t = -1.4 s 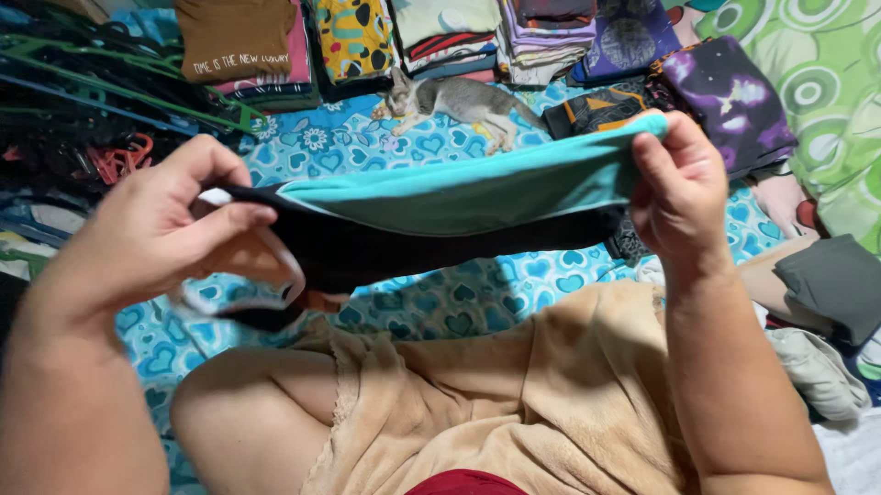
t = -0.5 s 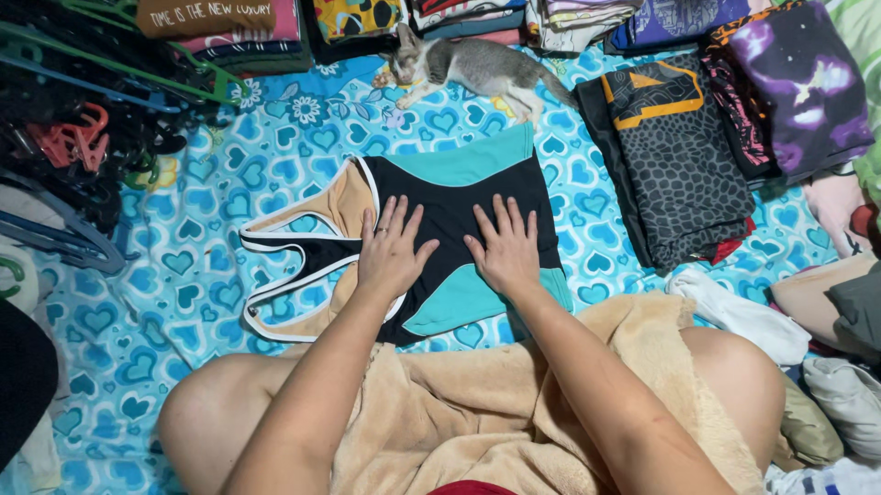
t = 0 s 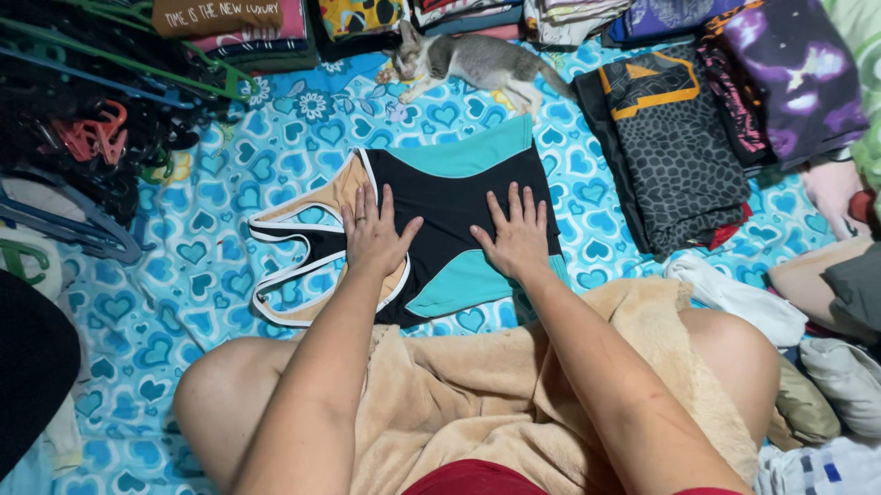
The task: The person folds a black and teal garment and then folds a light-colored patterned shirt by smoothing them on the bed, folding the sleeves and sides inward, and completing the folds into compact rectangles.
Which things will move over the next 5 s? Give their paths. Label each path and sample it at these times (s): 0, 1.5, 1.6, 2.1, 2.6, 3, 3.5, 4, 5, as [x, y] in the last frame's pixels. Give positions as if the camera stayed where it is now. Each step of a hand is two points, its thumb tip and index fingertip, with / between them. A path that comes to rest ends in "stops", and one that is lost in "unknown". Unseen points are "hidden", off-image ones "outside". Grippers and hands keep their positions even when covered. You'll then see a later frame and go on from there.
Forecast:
black and teal tank top: [438, 224] [437, 227] [436, 224] [439, 211] [440, 218] [439, 219] [436, 202] [418, 194] [414, 196]
left hand: [420, 219]/[385, 184] [394, 316]/[396, 284] [385, 297]/[391, 273] [360, 265]/[352, 264] [390, 287]/[382, 273] [366, 254]/[360, 241] [371, 269]/[365, 250] [359, 156]/[349, 158] [397, 186]/[370, 155]
right hand: [474, 226]/[493, 190] [525, 305]/[524, 269] [543, 277]/[528, 261] [557, 238]/[557, 228] [557, 214]/[556, 216] [553, 238]/[551, 231] [557, 203]/[553, 201] [528, 114]/[538, 118] [467, 176]/[483, 144]

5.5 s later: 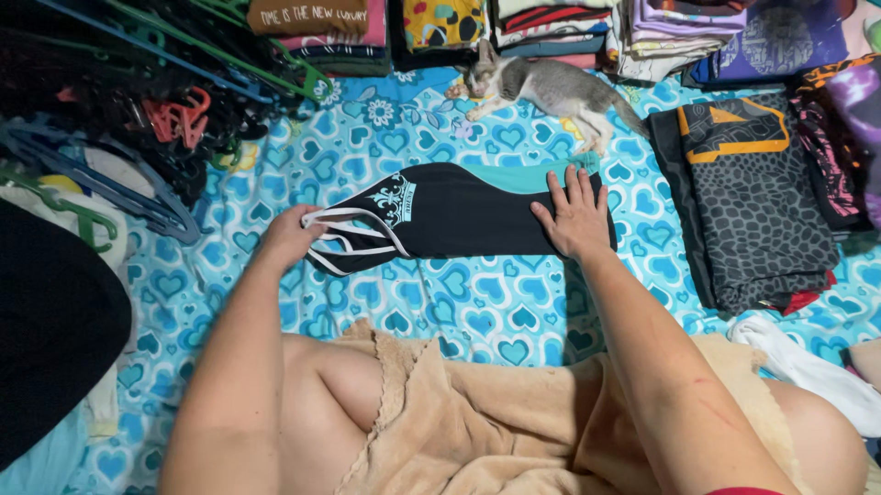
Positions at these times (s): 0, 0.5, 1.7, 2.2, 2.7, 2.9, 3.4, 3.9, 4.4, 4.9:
black and teal tank top: [461, 213] [456, 211] [521, 211] [519, 208] [509, 212] [501, 208] [455, 200] [442, 208] [439, 209] [430, 210]
left hand: [325, 226]/[316, 207] [303, 225]/[288, 212] [470, 209]/[463, 186] [453, 252]/[445, 196] [478, 256]/[451, 196] [480, 255]/[454, 197] [382, 181]/[422, 177] [406, 178]/[394, 182] [427, 184]/[412, 161] [438, 202]/[421, 176]
right hand: [532, 206]/[551, 171] [531, 208]/[547, 174] [469, 185]/[468, 182] [460, 204]/[459, 199] [593, 224]/[645, 237] [586, 207]/[585, 220] [420, 250]/[423, 233] [419, 267]/[421, 234] [416, 266]/[416, 225] [446, 221]/[455, 190]

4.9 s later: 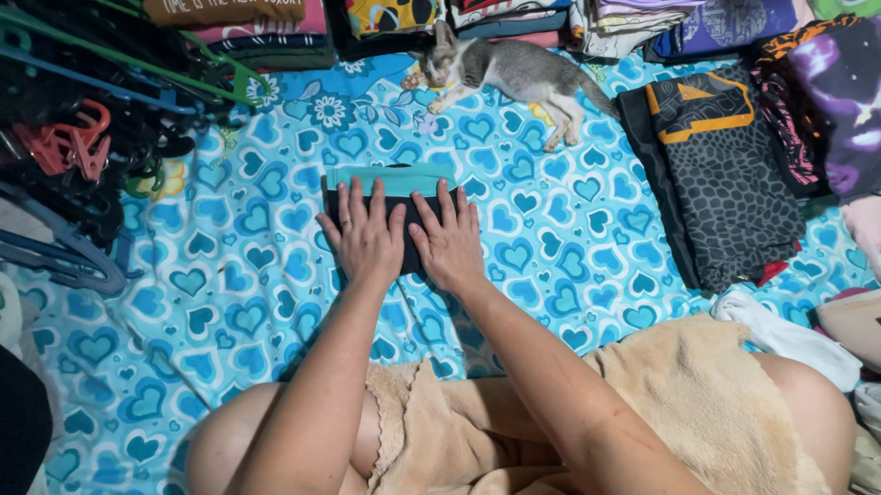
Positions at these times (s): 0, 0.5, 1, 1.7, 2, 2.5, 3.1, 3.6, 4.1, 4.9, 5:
black and teal tank top: [392, 217] [400, 221] [413, 223] [492, 146] [512, 82] outside outside stops
white floral-striped long-sleeve shirt: hidden hidden hidden hidden hidden hidden hidden hidden outside [314, 344] [379, 324]
left hand: [400, 209]/[377, 182] [382, 206]/[338, 214] [372, 197]/[353, 188] [398, 199]/[389, 192] [414, 202]/[399, 176] [415, 201]/[400, 170] [406, 201]/[394, 171] [277, 186]/[249, 166] outside [539, 416]/[540, 390] [516, 385]/[512, 364]
right hand: [411, 229]/[416, 193] [430, 206]/[470, 165] [447, 211]/[431, 213] [528, 149]/[501, 145] [551, 88]/[521, 80] outside [423, 174]/[438, 139] [399, 239]/[402, 202] [389, 245]/[393, 209] [457, 239]/[452, 236] [534, 205]/[507, 202]

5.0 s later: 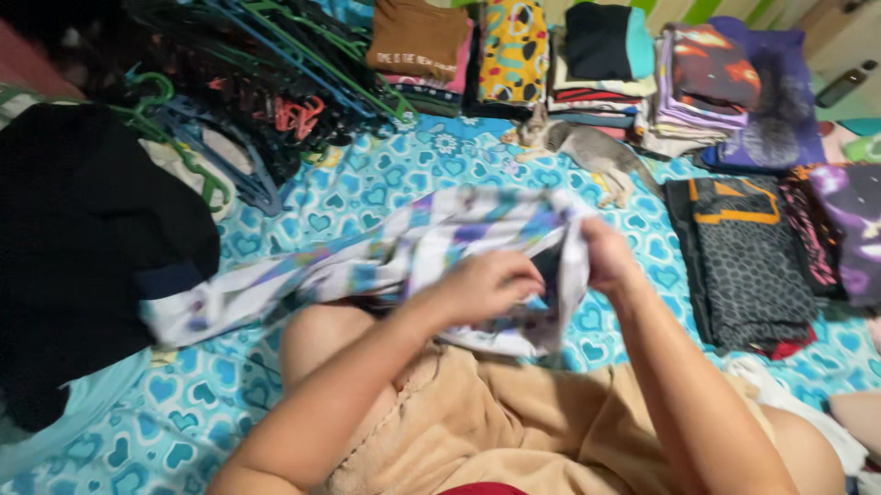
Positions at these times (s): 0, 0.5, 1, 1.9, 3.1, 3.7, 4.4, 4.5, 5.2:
white floral-striped long-sleeve shirt: [447, 261] [589, 266] [538, 315] [533, 316] [529, 318] [544, 299] [548, 327] [549, 325] [555, 315]
left hand: [535, 292]/[535, 286] [486, 214]/[497, 219] [490, 313]/[481, 281] [453, 228]/[437, 226] [437, 261]/[437, 268] [426, 233]/[428, 230] [465, 325]/[436, 331] [470, 319]/[445, 324] [462, 275]/[460, 272]
right hand: [574, 220]/[556, 217] [546, 314]/[530, 298] [599, 334]/[588, 303] [684, 283]/[695, 283] [662, 327]/[701, 341] [743, 266]/[741, 268] [722, 341]/[722, 315] [720, 325]/[715, 320] [743, 323]/[740, 307]

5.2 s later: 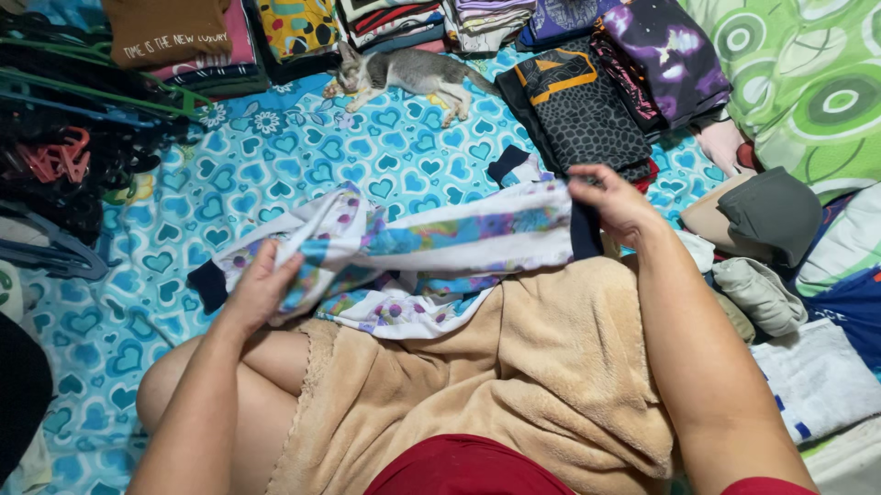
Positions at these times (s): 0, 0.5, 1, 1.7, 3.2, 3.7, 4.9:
white floral-striped long-sleeve shirt: [413, 254] [418, 239] [415, 228] [419, 265] [331, 197] [380, 210] [391, 218]
left hand: [303, 255]/[303, 252] [280, 252]/[275, 238] [250, 279]/[252, 257] [351, 302]/[331, 284] [239, 316]/[228, 302] [320, 231]/[304, 217] [445, 111]/[439, 101]
right hand: [575, 189]/[571, 176] [612, 157]/[612, 144] [639, 115]/[630, 116] [519, 230]/[519, 233] [516, 212]/[508, 210] [485, 217]/[497, 198] [486, 216]/[494, 209]

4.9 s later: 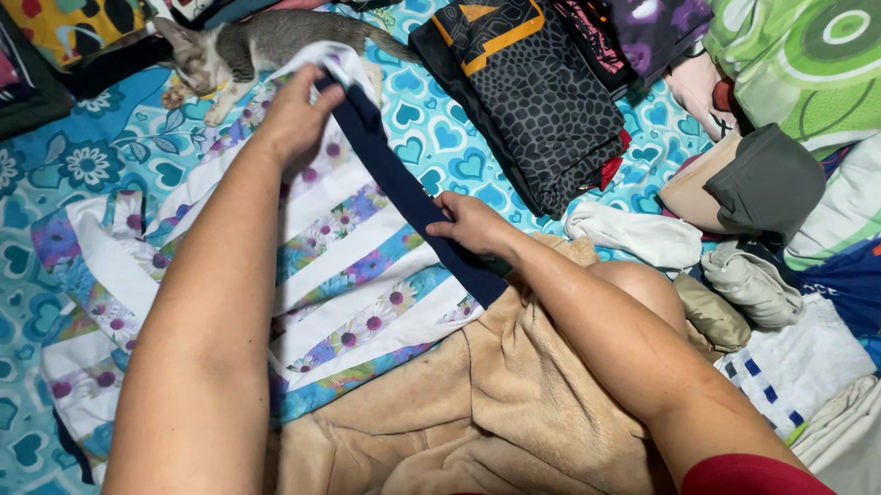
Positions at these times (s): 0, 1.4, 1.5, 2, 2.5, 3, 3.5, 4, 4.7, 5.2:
white floral-striped long-sleeve shirt: [303, 261] [313, 252] [293, 243] [281, 252] [277, 263] [267, 261] [261, 265] [258, 277] [230, 315] [265, 274]
left hand: [342, 94]/[332, 76] [365, 57]/[340, 32] [399, 111]/[368, 81] [440, 239]/[419, 203] [441, 249]/[425, 202] [196, 356]/[118, 351] [178, 368]/[180, 368] [249, 381]/[257, 363] [274, 435]/[289, 418] [226, 375]/[242, 369]
right hand: [427, 232]/[436, 215] [467, 258]/[464, 214] [471, 261]/[469, 211] [478, 274]/[450, 208] [436, 250]/[430, 203] [425, 271]/[410, 220] [413, 304]/[407, 270] [367, 378]/[374, 339] [277, 199]/[279, 201] [451, 140]/[487, 85]

